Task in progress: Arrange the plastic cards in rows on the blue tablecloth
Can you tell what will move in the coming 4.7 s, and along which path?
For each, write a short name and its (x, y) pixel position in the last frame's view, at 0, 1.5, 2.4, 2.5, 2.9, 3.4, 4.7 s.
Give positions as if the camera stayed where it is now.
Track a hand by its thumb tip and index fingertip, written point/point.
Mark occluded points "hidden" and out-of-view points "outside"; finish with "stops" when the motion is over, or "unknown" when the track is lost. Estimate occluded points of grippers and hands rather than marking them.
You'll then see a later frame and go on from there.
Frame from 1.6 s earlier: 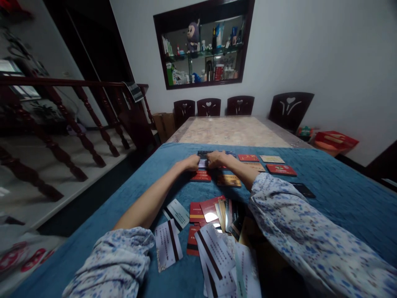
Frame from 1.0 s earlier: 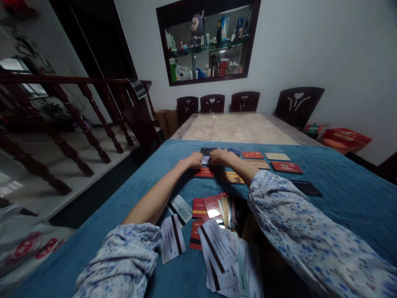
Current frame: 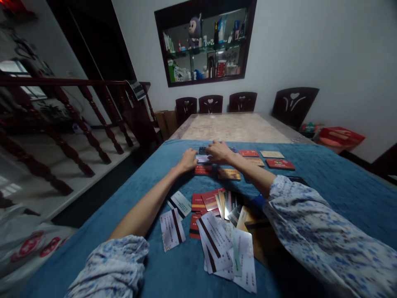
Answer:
red card: (210, 199) (207, 194) (201, 188) (201, 188) (199, 184) (199, 184) (200, 174)
left hand: (196, 160)/(199, 156) (204, 201)/(205, 203) (192, 187)/(196, 188) (191, 185)/(196, 186) (186, 187)/(195, 179) (188, 190)/(196, 178) (190, 181)/(197, 170)
right hand: (209, 158)/(207, 155) (213, 194)/(213, 193) (213, 189)/(206, 186) (214, 187)/(206, 185) (213, 186)/(203, 178) (212, 189)/(202, 177) (208, 183)/(208, 171)

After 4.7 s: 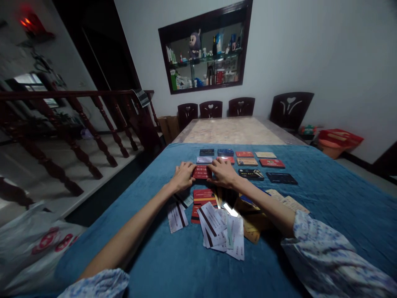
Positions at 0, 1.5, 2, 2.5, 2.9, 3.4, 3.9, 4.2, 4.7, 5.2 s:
black card: hidden hidden hidden hidden hidden (228, 199) (220, 190) (214, 189) (212, 189) (210, 183)
left hand: (192, 179)/(198, 169) (194, 173)/(199, 170) (191, 174)/(198, 165) (195, 175)/(201, 169) (208, 186)/(218, 182) (215, 199)/(234, 195) (206, 196)/(219, 190) (206, 193)/(212, 191) (202, 192)/(209, 190) (198, 184)/(206, 183)
right hand: (208, 180)/(208, 170) (209, 174)/(209, 168) (209, 174)/(208, 167) (218, 168)/(214, 165) (229, 174)/(225, 175) (229, 178)/(226, 180) (223, 188)/(222, 185) (217, 196)/(218, 187) (217, 195)/(216, 189) (222, 182)/(216, 180)

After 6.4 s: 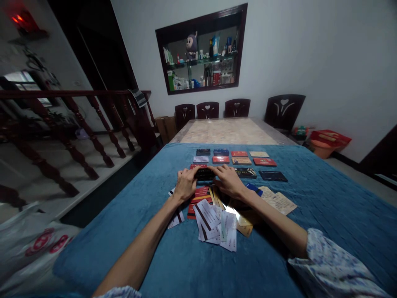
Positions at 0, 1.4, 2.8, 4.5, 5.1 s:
black card: (205, 174) (205, 170) (203, 151) stops
left hand: (194, 179)/(200, 168) (197, 177)/(202, 168) (197, 155)/(201, 152) (197, 156)/(202, 153) (196, 155)/(200, 145)
right hand: (215, 180)/(207, 167) (213, 178)/(211, 168) (210, 154)/(209, 150) unknown

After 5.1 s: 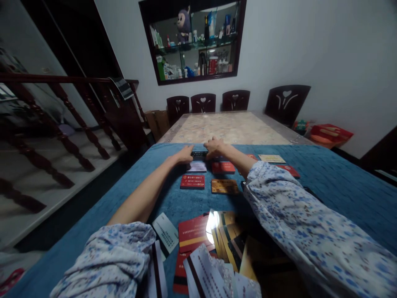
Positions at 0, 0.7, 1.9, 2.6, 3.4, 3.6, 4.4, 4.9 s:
gold card with black stripe: (270, 271) (270, 271) (270, 271) (270, 271) (275, 265) (274, 262) (254, 245) (243, 222)
left hand: (189, 160)/(194, 147) (189, 165)/(196, 160) (226, 214)/(236, 215) (263, 279)/(267, 274) (285, 291)/(274, 261) (286, 288)/(269, 254) (240, 244)/(247, 242) (243, 239)/(235, 241)
right hand: (207, 159)/(206, 150) (210, 159)/(210, 161) (261, 214)/(258, 214) (300, 283)/(287, 264) (293, 295)/(269, 255) (287, 288)/(270, 251) (251, 251)/(251, 224) (263, 235)/(252, 227)

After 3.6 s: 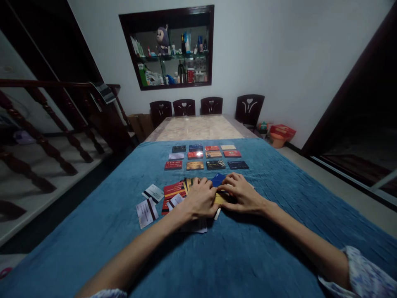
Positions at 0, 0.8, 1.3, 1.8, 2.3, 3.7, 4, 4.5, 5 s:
gold card with black stripe: (220, 199) (209, 193) (203, 182) (205, 184) (205, 184) (201, 176) (198, 170) (196, 164) (194, 164)
left hand: (220, 204)/(216, 194) (200, 191)/(204, 189) (200, 186)/(196, 187) (193, 184)/(197, 176) (194, 188)/(200, 180) (193, 184)/(197, 171) (190, 177)/(193, 168) (188, 170)/(191, 164) (186, 170)/(189, 168)
right hand: (221, 204)/(215, 191) (203, 189)/(204, 178) (212, 183)/(207, 182) (213, 182)/(208, 180) (213, 181)/(208, 177) (208, 183)/(205, 170) (206, 177)/(202, 165) (203, 170)/(202, 164) (202, 170)/(200, 165)

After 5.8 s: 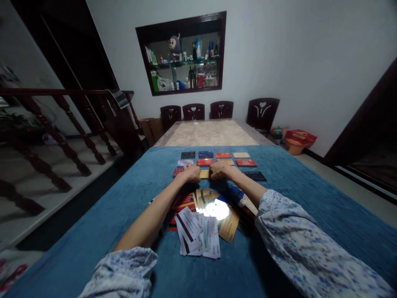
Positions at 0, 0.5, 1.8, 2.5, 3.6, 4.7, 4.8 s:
beige printed card: (251, 204) (251, 204) (251, 204) (289, 218) (304, 217) (316, 219) (317, 220)
left hand: (195, 180)/(198, 178) (195, 181)/(200, 171) (223, 191)/(227, 187) (264, 218)/(254, 207) (257, 211)/(250, 209) (249, 197)/(254, 198) (249, 197)/(254, 197)
right hand: (214, 177)/(213, 177) (215, 178)/(211, 172) (252, 190)/(250, 190) (270, 204)/(254, 196) (268, 200)/(265, 204) (273, 194)/(270, 194) (272, 194)/(269, 195)

